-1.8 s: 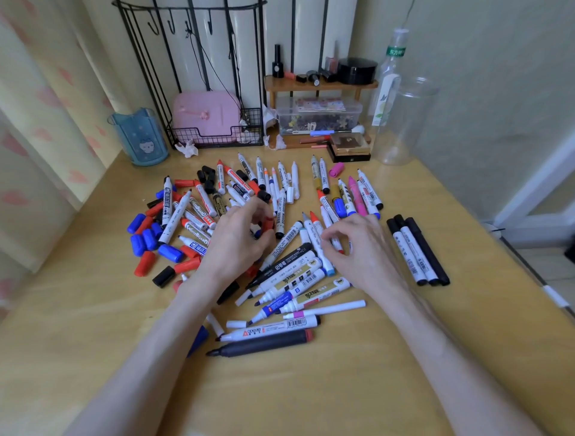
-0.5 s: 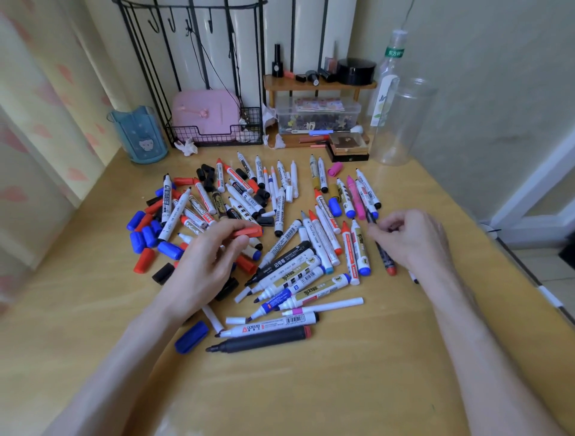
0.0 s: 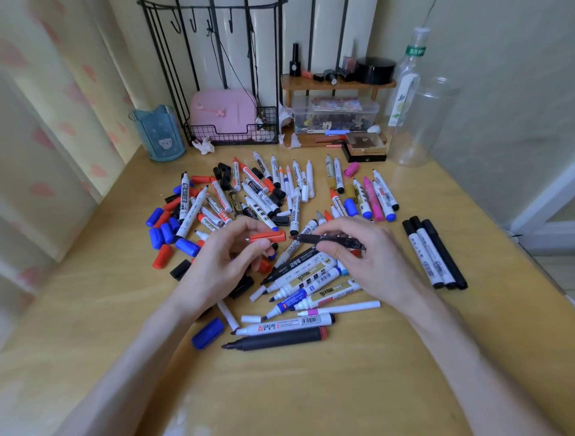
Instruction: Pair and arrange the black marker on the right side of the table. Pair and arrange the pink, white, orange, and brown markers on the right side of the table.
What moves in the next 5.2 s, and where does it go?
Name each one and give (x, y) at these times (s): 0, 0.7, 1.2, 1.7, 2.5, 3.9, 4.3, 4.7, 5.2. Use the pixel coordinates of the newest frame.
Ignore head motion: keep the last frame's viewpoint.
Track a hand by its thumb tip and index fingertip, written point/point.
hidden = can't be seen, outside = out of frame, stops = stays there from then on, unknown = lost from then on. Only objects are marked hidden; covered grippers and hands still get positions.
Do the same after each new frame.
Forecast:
black marker with printed barrel and red end: (329, 240) (326, 253) (411, 259) hidden hidden (405, 260) stops
red marker cap: (268, 237) (289, 253) (397, 223) (396, 226) (394, 232) stops
thin white marker with magenta band: (340, 308) (340, 308) (340, 308) (340, 308) (335, 291) (315, 253) (312, 251) (316, 245) (312, 248)
small white cap: (252, 319) (252, 319) (252, 319) (252, 319) (252, 319) (262, 261) (267, 253) (273, 248) (272, 251)
left hand: (266, 241)/(271, 240) (287, 256)/(295, 254) (297, 256)/(302, 240) (280, 250)/(291, 238) (257, 303)/(255, 297) (258, 268)/(259, 262) (265, 259)/(269, 250) (268, 252)/(274, 246) (270, 256)/(277, 245)
right hand: (321, 246)/(316, 236) (303, 259)/(304, 248) (396, 234)/(407, 242) (352, 265)/(358, 259) (337, 299)/(339, 291) (319, 258)/(316, 257) (318, 256)/(309, 249) (326, 246)/(315, 238) (324, 247)/(311, 241)

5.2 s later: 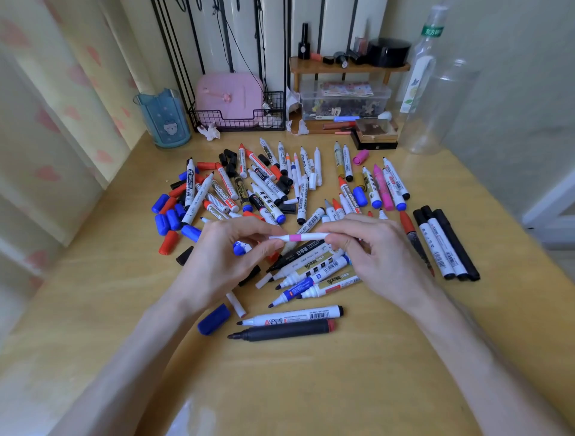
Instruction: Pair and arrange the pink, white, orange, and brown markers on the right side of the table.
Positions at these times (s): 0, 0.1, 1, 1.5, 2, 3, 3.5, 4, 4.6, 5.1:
thin white marker with magenta band: (320, 236) (319, 237) (370, 233) (406, 256) hidden hidden hidden hidden (391, 232) (391, 232)
small white cap: (279, 238) (279, 238) (353, 208) (372, 212) (389, 216) stops
small white cap: (263, 280) (263, 280) (263, 280) (263, 280) (266, 280) (265, 238) (254, 227) (259, 223) (247, 216) (245, 214)
left hand: (277, 243)/(285, 232) (278, 241)/(284, 232) (287, 240)/(294, 219) (270, 243)/(274, 239) (267, 279)/(257, 276) (271, 246)/(271, 225) (257, 230)/(255, 225) (259, 225)/(253, 237) (250, 217)/(243, 224) (247, 216)/(244, 213)
right hand: (333, 235)/(319, 228) (332, 235)/(317, 228) (357, 223)/(372, 238) (386, 214)/(399, 226) (332, 239)/(332, 242) (359, 225)/(357, 227) (346, 255)/(345, 253) (347, 238)/(342, 232) (293, 184)/(299, 183) (300, 177)/(316, 186)

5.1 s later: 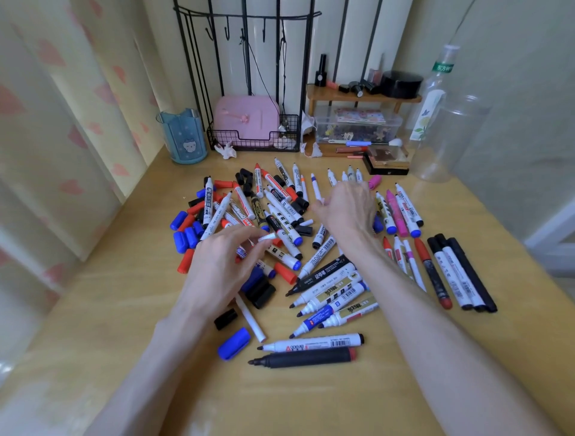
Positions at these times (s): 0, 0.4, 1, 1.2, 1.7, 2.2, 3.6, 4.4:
thin white marker with blue band: (333, 183) (350, 224) (347, 243) (340, 247) (336, 254) (345, 253) (457, 288) hidden
small white cap: (268, 237) (287, 244) (295, 254) (296, 254) (296, 257) (322, 282) hidden hidden
left hand: (270, 240)/(265, 236) (286, 251)/(283, 242) (294, 258)/(294, 251) (293, 260)/(295, 252) (295, 262)/(295, 253) (326, 287)/(316, 286) (301, 259)/(300, 244) (277, 243)/(278, 231)
right hand: (317, 200)/(332, 210) (372, 232)/(364, 226) (374, 242)/(358, 236) (369, 244)/(354, 238) (356, 253)/(347, 244) (345, 246)/(335, 241) (411, 238)/(418, 242) (318, 197)/(325, 195)

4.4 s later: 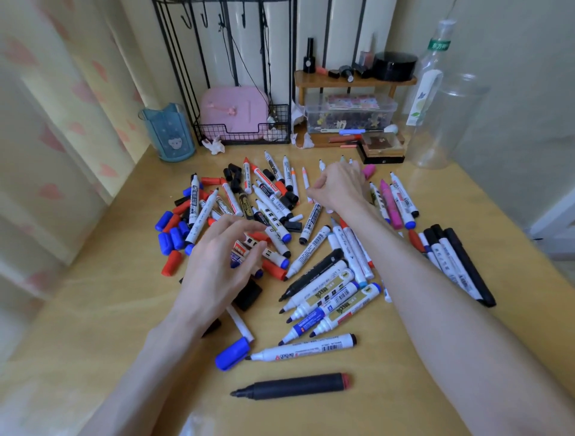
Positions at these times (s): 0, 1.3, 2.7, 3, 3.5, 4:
thin white marker with peach band: (306, 183) (314, 160) (323, 239) (320, 241) (320, 242) (303, 250)
left hand: (261, 242)/(263, 230) (256, 242)/(261, 229) (270, 248)/(272, 243) (272, 252)/(275, 245) (272, 252)/(277, 245) (269, 250)/(275, 240)
right hand: (309, 190)/(317, 189) (304, 177)/(317, 180) (332, 242)/(318, 231) (330, 242)/(315, 230) (332, 243)/(316, 231) (314, 254)/(302, 235)

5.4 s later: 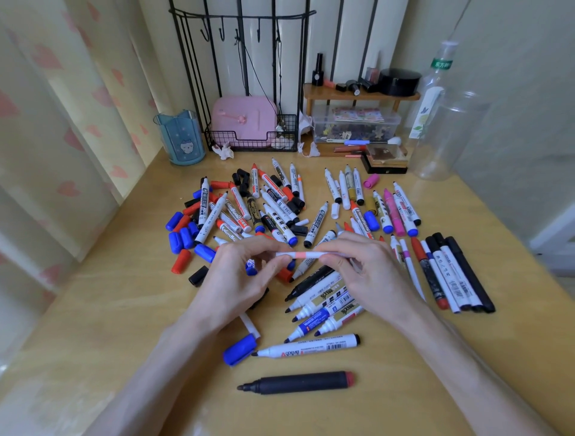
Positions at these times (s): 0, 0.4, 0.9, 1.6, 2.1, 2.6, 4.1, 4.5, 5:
thin white marker with peach band: (316, 255) (334, 263) (433, 277) hidden hidden hidden hidden hidden hidden
small white cap: (285, 254) (297, 255) hidden hidden hidden hidden hidden hidden hidden
thin white marker with orange band: (300, 188) (300, 188) (300, 188) (300, 188) (300, 188) (300, 188) (300, 183) (306, 184) (338, 247)
small white cap: hidden hidden hidden hidden hidden hidden (253, 224) (259, 227) (283, 244)
left hand: (286, 257)/(292, 251) (295, 259)/(300, 242) (292, 260)/(303, 246) (269, 240)/(281, 229) (263, 237)/(275, 223) (262, 237)/(272, 221) (251, 227)/(249, 224) (258, 229)/(255, 225) (281, 249)/(283, 242)
right hand: (326, 256)/(315, 249) (319, 265)/(314, 258) (419, 247)/(436, 264) (334, 209)/(339, 201) (339, 189)/(339, 191) (329, 186)/(333, 179) (299, 192)/(310, 192) (314, 197)/(315, 194) (356, 254)/(345, 244)

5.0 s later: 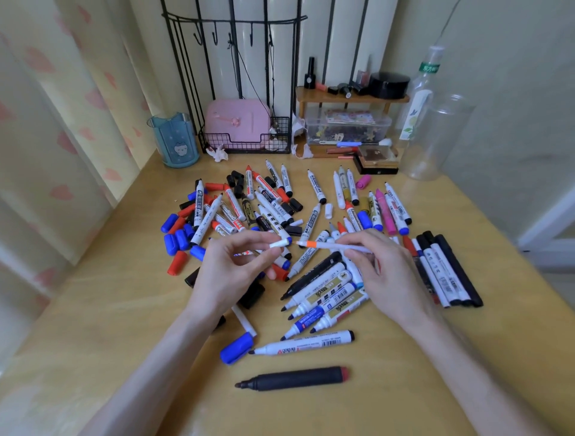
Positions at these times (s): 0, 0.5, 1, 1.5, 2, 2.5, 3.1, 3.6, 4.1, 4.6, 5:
thin white marker with orange band: (332, 246) (331, 248) (320, 262) (321, 267) (377, 261) (419, 276) (413, 278) stops
small white cap: (279, 244) (282, 249) (285, 262) (286, 263) (350, 231) (396, 243) hidden hidden (397, 243) stops
thin white marker with pink band: (243, 320) (243, 320) (243, 320) (243, 320) (243, 320) (243, 320) (243, 320) (243, 320) (243, 320) (227, 300) (271, 244)
left hand: (276, 249)/(278, 241) (281, 254)/(283, 245) (287, 267)/(291, 263) (287, 266)/(295, 265) (289, 261)/(293, 239) (285, 257)/(290, 243) (274, 248)/(278, 236) (253, 234)/(259, 225) (218, 222)/(223, 221) (212, 219)/(218, 217) (266, 236)/(262, 259)
right hand: (350, 252)/(339, 243) (354, 251)/(341, 244) (337, 265)/(326, 253) (343, 273)/(328, 258) (363, 261)/(369, 265) (399, 259)/(408, 257) (397, 264)/(396, 256) (397, 259)/(394, 257) (229, 311)/(240, 305) (228, 331)/(250, 328) (268, 245)/(278, 257)

